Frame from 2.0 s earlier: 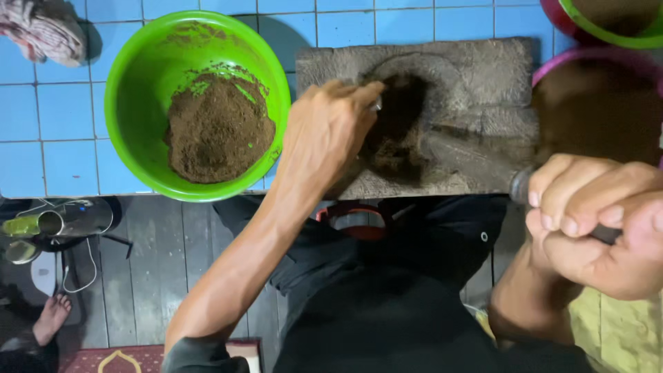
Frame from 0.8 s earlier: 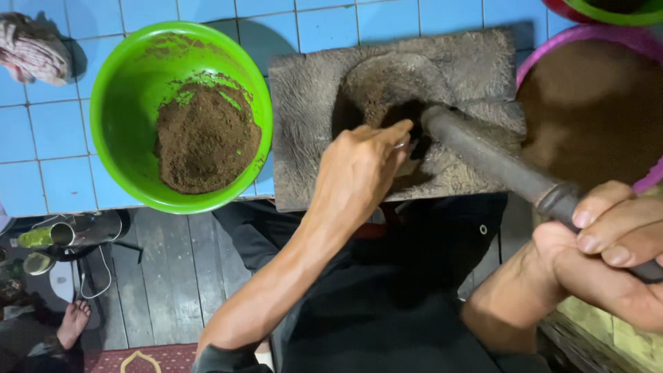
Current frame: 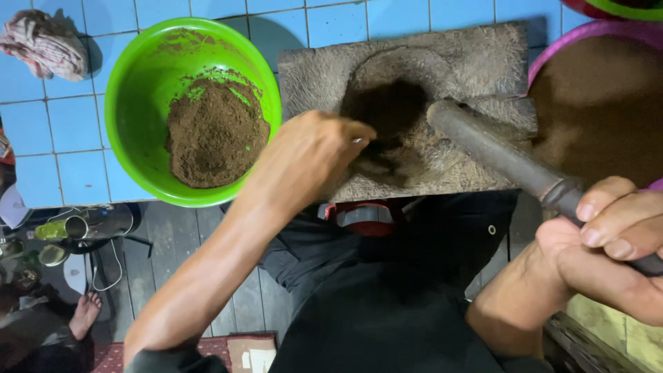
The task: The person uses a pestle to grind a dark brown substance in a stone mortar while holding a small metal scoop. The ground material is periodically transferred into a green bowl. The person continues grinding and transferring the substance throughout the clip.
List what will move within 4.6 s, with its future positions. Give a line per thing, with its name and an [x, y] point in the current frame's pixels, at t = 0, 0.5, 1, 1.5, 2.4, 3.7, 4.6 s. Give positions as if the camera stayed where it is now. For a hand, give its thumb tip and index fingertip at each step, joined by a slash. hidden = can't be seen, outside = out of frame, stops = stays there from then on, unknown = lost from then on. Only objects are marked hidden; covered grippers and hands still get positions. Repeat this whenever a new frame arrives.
long dark pestle: [541, 182] [539, 187] [529, 170] [426, 135] [399, 138] [502, 160] [490, 153]
small metal spoon: [357, 140] [398, 115] [385, 125] [349, 99] [347, 93] [372, 110] [404, 111]
left hand: [358, 138]/[369, 134] [382, 111]/[397, 106] [378, 122]/[386, 105] [356, 104]/[363, 91] [346, 102]/[356, 81] [367, 114]/[383, 94] [381, 126]/[387, 128]
right hand: outside/[622, 256] [656, 280]/[652, 254] [652, 232]/[646, 216] [489, 107]/[467, 161] [470, 90]/[473, 120] [650, 163]/[574, 187] [621, 151]/[565, 174]

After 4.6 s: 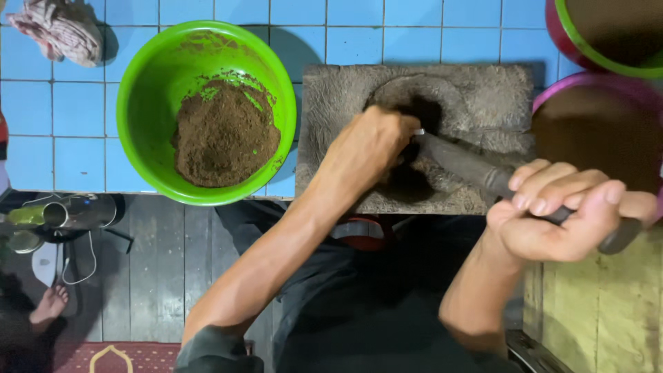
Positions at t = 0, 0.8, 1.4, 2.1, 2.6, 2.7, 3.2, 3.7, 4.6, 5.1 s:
long dark pestle: [497, 179] [496, 164] [508, 163] [500, 163] [502, 162] [502, 163] [502, 165] [502, 162] [460, 147] [473, 154]
small metal spoon: [417, 133] [410, 127] [414, 166] [391, 181] [405, 170] [400, 157] [422, 170] [411, 128] [385, 112] [380, 113]
left hand: [394, 144]/[400, 146] [396, 134]/[394, 144] [409, 168]/[425, 156] [365, 181]/[404, 156] [384, 168]/[409, 167] [378, 155]/[406, 143] [403, 163]/[434, 160] [380, 133]/[389, 139] [379, 116]/[393, 107] [378, 119]/[391, 106]
right hand: [616, 189]/[564, 205] [615, 168]/[587, 180] [616, 151]/[599, 165] [602, 154]/[590, 166] [598, 154]/[584, 170] [598, 154]/[584, 170] [600, 154]/[592, 168] [606, 153]/[591, 170] [540, 101]/[523, 138] [553, 134]/[536, 163]

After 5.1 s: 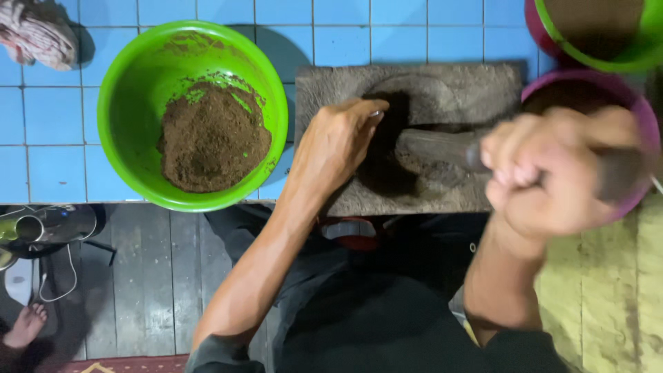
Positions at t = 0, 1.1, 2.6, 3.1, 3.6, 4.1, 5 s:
long dark pestle: [472, 152] [456, 156] [500, 170] [507, 173] [516, 152] [531, 157] [516, 165]
small metal spoon: [375, 113] [372, 108] [399, 131] [428, 185] [397, 138] [382, 144] [400, 156]
left hand: [373, 119]/[386, 105] [372, 114]/[380, 103] [386, 127]/[399, 128] [416, 178]/[408, 188] [381, 137]/[385, 144] [368, 148]/[389, 126] [390, 152]/[388, 162]
right hand: [549, 130]/[536, 160] [525, 130]/[516, 158] [613, 178]/[584, 188] [630, 195]/[578, 197] [632, 147]/[607, 162] outside/[619, 195] [638, 188]/[608, 197]

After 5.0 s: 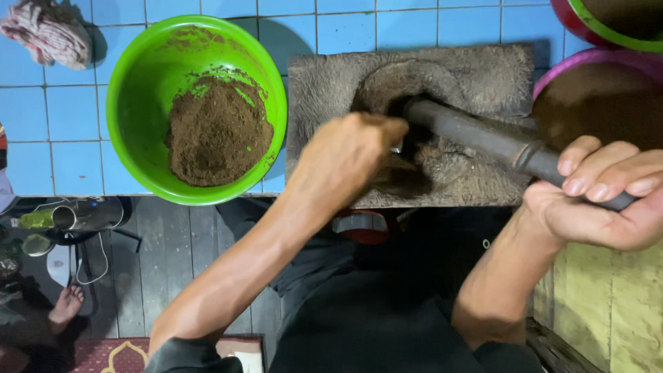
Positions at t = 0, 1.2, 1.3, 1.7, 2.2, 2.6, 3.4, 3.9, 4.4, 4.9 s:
long dark pestle: [524, 156] [531, 150] [509, 148] [466, 151] [452, 151] [417, 160] [547, 224] [551, 233] [550, 226] [544, 220]
small metal spoon: [396, 148] [365, 112] [362, 117] [362, 105] [365, 107] [362, 112] [419, 115] [432, 119] [402, 136] [405, 168]
left hand: [385, 144]/[383, 155] [369, 115]/[375, 107] [370, 113]/[377, 102] [371, 109]/[380, 99] [368, 112]/[376, 98] [361, 118]/[375, 98] [393, 115]/[390, 135] [405, 104]/[415, 119] [394, 135]/[389, 140] [383, 160]/[379, 180]
right hand: outside/[629, 193] [541, 161]/[652, 178] [529, 161]/[576, 177] [571, 134]/[558, 155] [515, 125]/[507, 157] [488, 137]/[488, 170] [549, 282]/[572, 327] [563, 256]/outside [609, 257]/[655, 310] [633, 276]/[658, 306]

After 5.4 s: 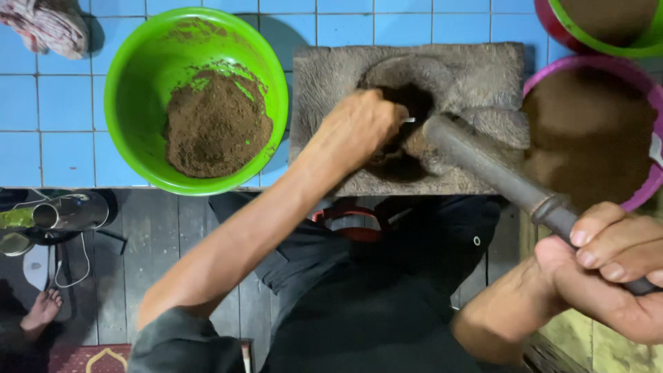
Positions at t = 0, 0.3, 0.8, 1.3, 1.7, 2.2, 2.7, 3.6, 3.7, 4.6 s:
long dark pestle: [539, 203] [536, 178] [449, 135] [436, 121] [419, 111] [427, 112] [426, 122] [502, 164] [535, 178] [564, 210]
small metal spoon: [408, 120] [367, 98] [355, 93] [358, 96] [354, 93] [361, 95] [361, 90] [417, 84] [436, 81] [433, 137]
left hand: [388, 108]/[387, 127] [368, 102]/[377, 98] [366, 94]/[370, 84] [367, 98]/[373, 88] [365, 96]/[374, 87] [365, 97]/[371, 88] [366, 92]/[373, 81] [412, 83]/[398, 96] [420, 85]/[410, 106] [431, 138]/[446, 117]
right hand: [661, 276]/[626, 285] [563, 193]/[618, 226] [529, 103]/[528, 130] [428, 67]/[438, 109] [412, 37]/[435, 92] [449, 46]/[457, 85] [463, 69]/[455, 132] [537, 179]/[561, 199] [540, 216]/[624, 228] outside/[655, 281]

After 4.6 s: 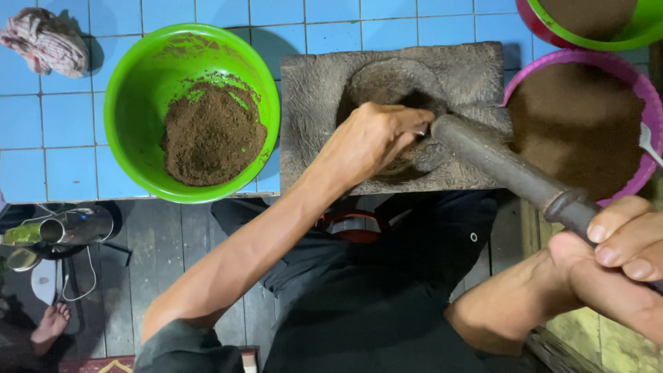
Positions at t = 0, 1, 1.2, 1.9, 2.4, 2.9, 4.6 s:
long dark pestle: [549, 198] [544, 197] [543, 195] [539, 194] [535, 191] [538, 192] [514, 171]
small metal spoon: [420, 133] [401, 94] [382, 107] [375, 91] [414, 93] [394, 124] [365, 89]
left hand: [418, 133]/[431, 113] [378, 96]/[377, 113] [381, 108]/[374, 122] [374, 91]/[358, 107] [391, 96]/[393, 99] [376, 118]/[369, 138] [361, 93]/[366, 97]
right hand: outside/[639, 265] [655, 333]/[626, 267] [646, 279]/[614, 273] [654, 290]/[608, 269] [636, 307]/[613, 253] [645, 302]/[615, 253] [526, 208]/[577, 227]

